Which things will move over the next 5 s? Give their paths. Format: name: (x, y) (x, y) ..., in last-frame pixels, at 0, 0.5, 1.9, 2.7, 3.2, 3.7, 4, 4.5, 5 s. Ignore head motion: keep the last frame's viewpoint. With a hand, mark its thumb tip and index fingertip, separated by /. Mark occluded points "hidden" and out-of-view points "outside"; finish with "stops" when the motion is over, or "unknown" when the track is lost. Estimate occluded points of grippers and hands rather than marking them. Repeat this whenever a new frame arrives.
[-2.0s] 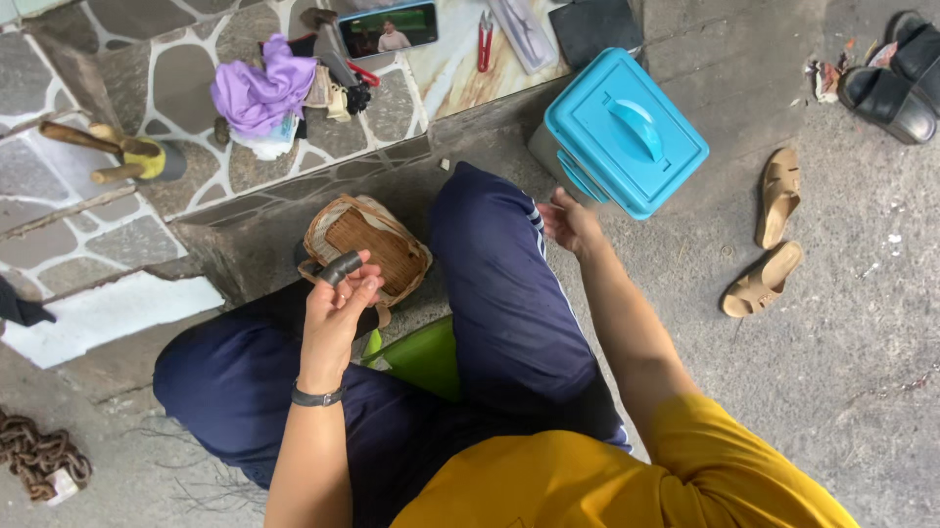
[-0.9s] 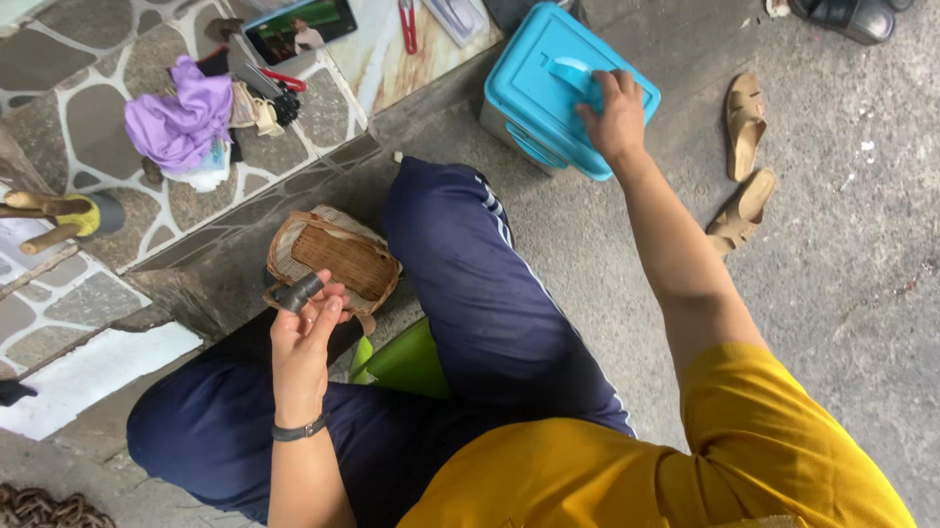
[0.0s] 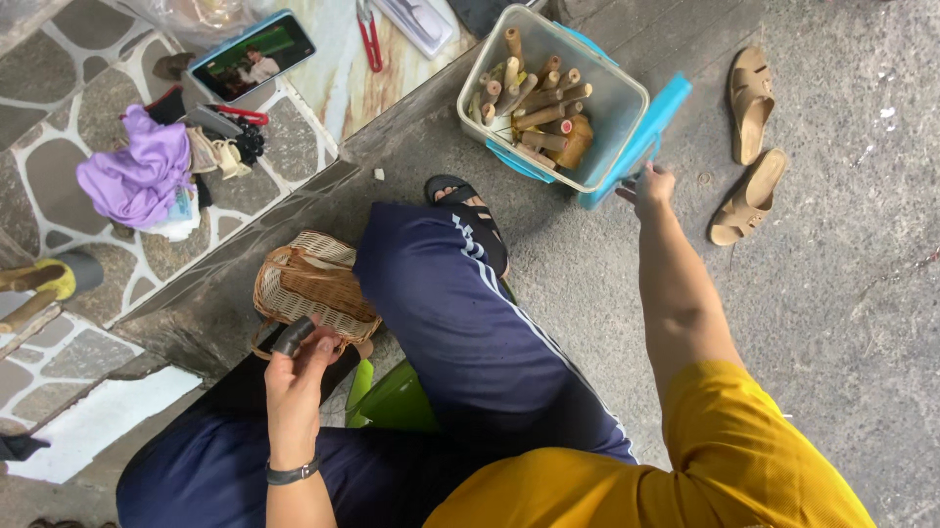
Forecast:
blue plastic lid with handle: (640, 139) (625, 193) stops
amber wax block: (574, 141) (570, 141) (403, 262) (311, 348) (311, 348) (314, 348) (326, 356) (305, 374) (156, 495)
left hand: (326, 342)/(315, 318) (336, 332)/(325, 308) (271, 517)/(241, 368) (259, 457)/(221, 416) (224, 468)/(205, 405) (281, 485)/(198, 432) (283, 485)/(154, 487) (190, 463)/(238, 409) outside/(117, 469)
right hand: (648, 162)/(638, 164) (589, 125)/(591, 133) (418, 342)/(405, 253) (292, 410)/(277, 348) (304, 446)/(261, 371) (325, 432)/(266, 362) (326, 427)/(254, 373) (313, 439)/(275, 400) (590, 195)/(586, 186)

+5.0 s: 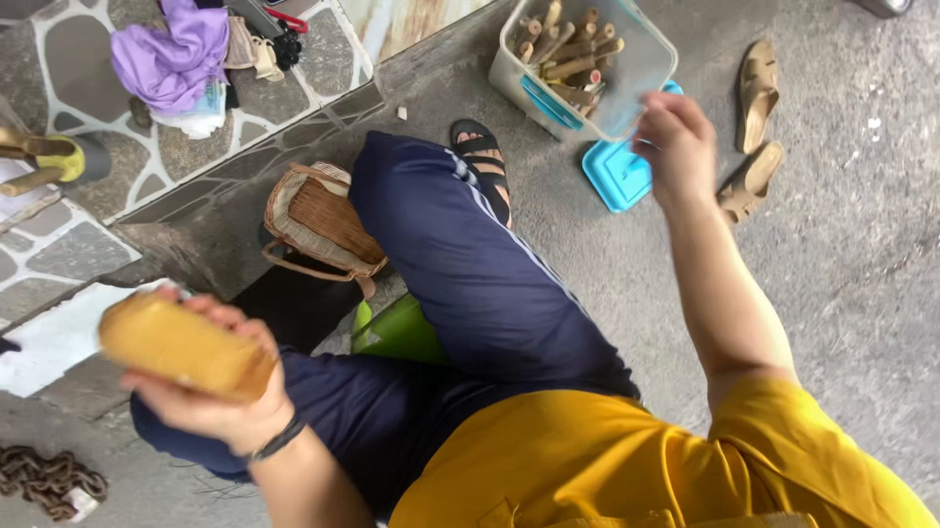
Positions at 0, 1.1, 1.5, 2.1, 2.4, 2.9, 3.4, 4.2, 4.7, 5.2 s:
amber wax block: (186, 346) (497, 308) (606, 252) (675, 284) (697, 292) (514, 133) (440, 224) (433, 306) stops
long black thread: outside outside (197, 327) (180, 274) (181, 255) outside outside outside outside outside
left hand: (127, 384)/(168, 290) (313, 352)/(324, 316) (280, 311)/(276, 319) (279, 269)/(282, 279) (285, 246)/(285, 253) (181, 491)/(184, 483) unknown
right hand: (649, 110)/(646, 103) (503, 307)/(474, 251) (623, 245)/(613, 177) (704, 283)/(705, 218) (728, 288)/(732, 220) (523, 121)/(477, 63) (430, 245)/(446, 180) (480, 337)/(444, 299) (553, 412)/(529, 405) (551, 253)/(551, 266)

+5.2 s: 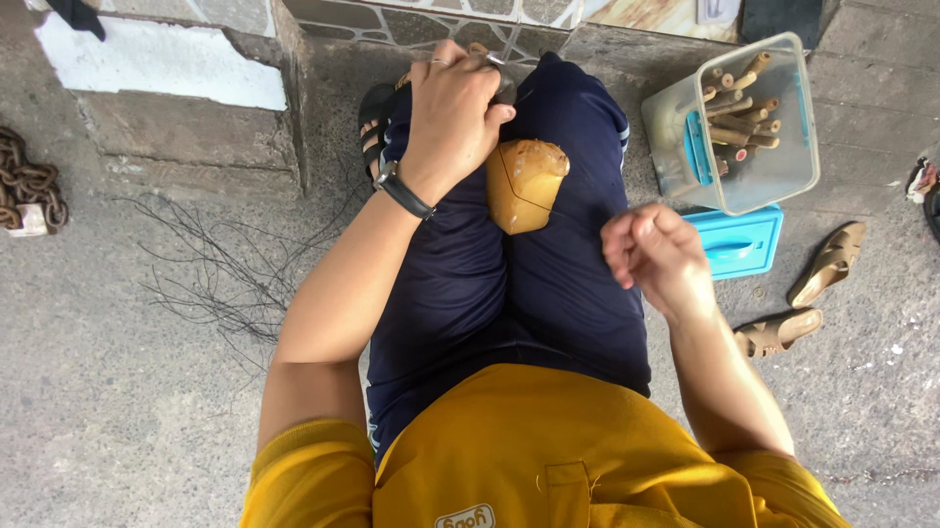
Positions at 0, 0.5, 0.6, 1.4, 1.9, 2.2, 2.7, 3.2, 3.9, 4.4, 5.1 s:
amber wax block: (526, 185) (526, 185) (526, 185) (526, 185) (516, 197) (514, 213) stops
long black thread: (228, 271) (233, 270) (231, 268) (239, 260) (256, 269) (249, 290) (271, 276) (267, 286) (275, 306) (263, 311) (281, 327)
left hand: (512, 113)/(485, 106) (539, 121)/(494, 126) (545, 125)/(507, 124) (571, 135)/(559, 131) (535, 251)/(547, 151) (536, 202)/(538, 145) (550, 173)/(542, 167) (551, 175)/(550, 167) (572, 139)/(561, 142) (591, 148)/(581, 137) (568, 291)/(567, 279)
right hand: (636, 224)/(626, 237) (588, 117)/(576, 136) (583, 120)/(573, 127) (594, 77)/(582, 62) (556, 185)/(558, 184) (561, 154)/(562, 154) (577, 142)/(572, 141) (565, 185)/(571, 170) (549, 334)/(527, 323) (572, 234)/(576, 197) (558, 241)/(553, 229)

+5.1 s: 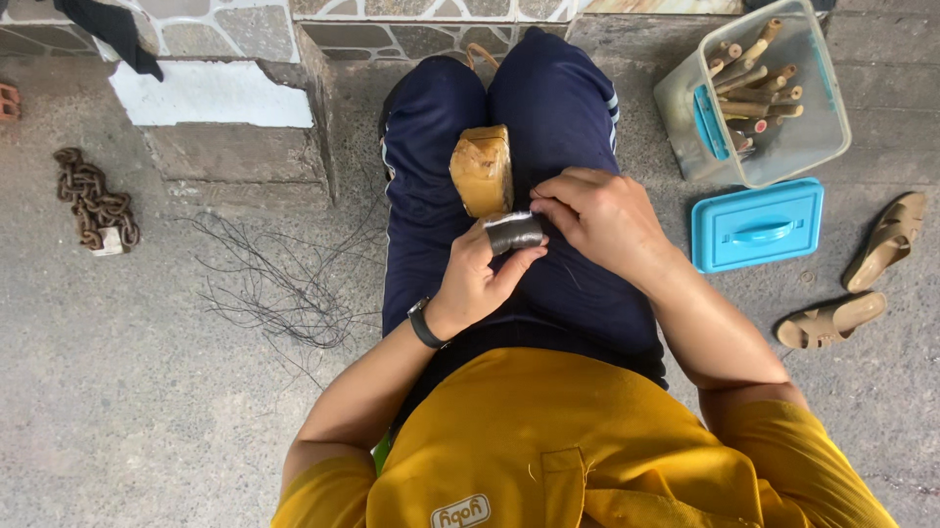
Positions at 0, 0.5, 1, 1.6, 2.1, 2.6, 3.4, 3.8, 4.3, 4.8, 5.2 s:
long black thread: (279, 286) (261, 292) (229, 267) (223, 264) (226, 264) (323, 305) (338, 299) (335, 304) (323, 295) (314, 281) (311, 234)
left hand: (545, 247)/(544, 235) (605, 212)/(595, 200) (597, 117)/(572, 110) (599, 101)/(591, 97) (623, 167)/(625, 166) (580, 117)/(583, 115) (575, 97)/(572, 89) (565, 94)/(557, 95) (518, 131)/(508, 126) (475, 83)/(501, 87) (528, 65)/(522, 117)
right hand: (539, 203)/(533, 192) (574, 183)/(572, 176) (560, 206)/(554, 197) (512, 249)/(507, 239) (497, 240)/(497, 241) (482, 237)/(500, 240) (484, 247)/(482, 240) (486, 246)/(487, 242) (495, 246)/(488, 243) (490, 246)/(484, 241) (501, 245)/(493, 239)

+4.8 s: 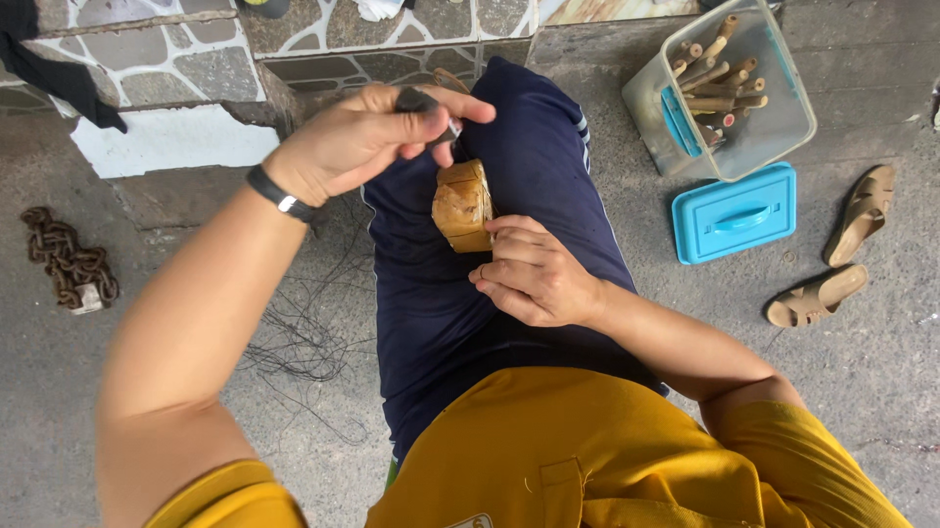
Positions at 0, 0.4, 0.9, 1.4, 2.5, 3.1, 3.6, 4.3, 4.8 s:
long black thread: (305, 345) (304, 330) (313, 326) (304, 326) (246, 297) (260, 323) (271, 319) (279, 280) (254, 261)
left hand: (447, 130)/(473, 130) (497, 106)/(496, 154) (510, 121)/(486, 163) (500, 119)/(476, 154) (416, 85)/(444, 128) (389, 111)/(432, 132) (379, 124)/(419, 137) (410, 118)/(440, 155) (416, 101)/(449, 125)
right hand: (479, 284)/(472, 279) (490, 283)/(481, 276) (498, 271)/(490, 277) (509, 267)/(499, 280) (527, 288)/(507, 279) (574, 243)/(550, 218) (548, 209)/(532, 197) (593, 63)/(597, 55) outside

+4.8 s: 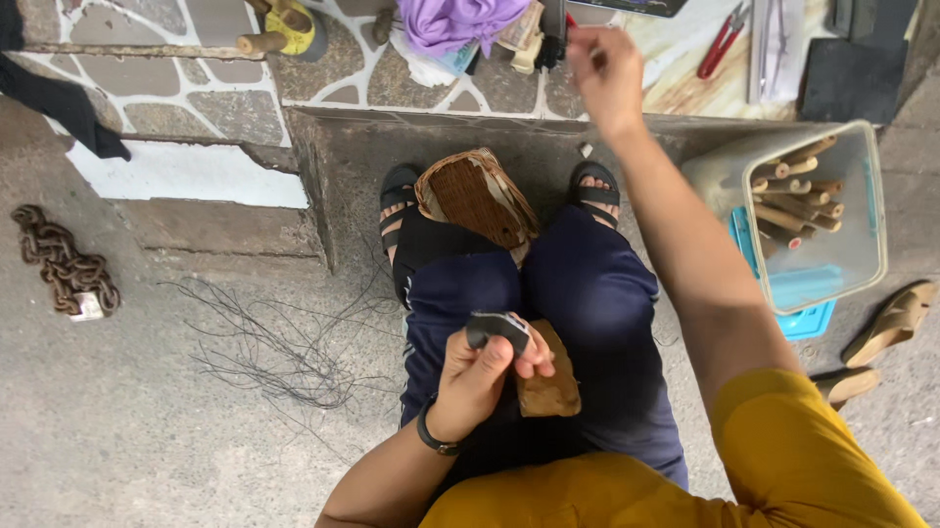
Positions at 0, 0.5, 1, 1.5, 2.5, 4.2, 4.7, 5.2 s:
dark grey rubber finger sleeve: (552, 18) (557, 26) (686, 317) outside outside (525, 371) (498, 92) (474, 92)
left hand: (503, 346)/(533, 361) (495, 352)/(513, 380) (410, 359)/(371, 344) outside outside (551, 380)/(532, 346) (505, 130)/(510, 106) (471, 144)/(457, 104)
right hand: (577, 53)/(569, 46) (569, 29)/(566, 25) (715, 304)/(731, 299) outside outside (698, 460)/(725, 443) unknown

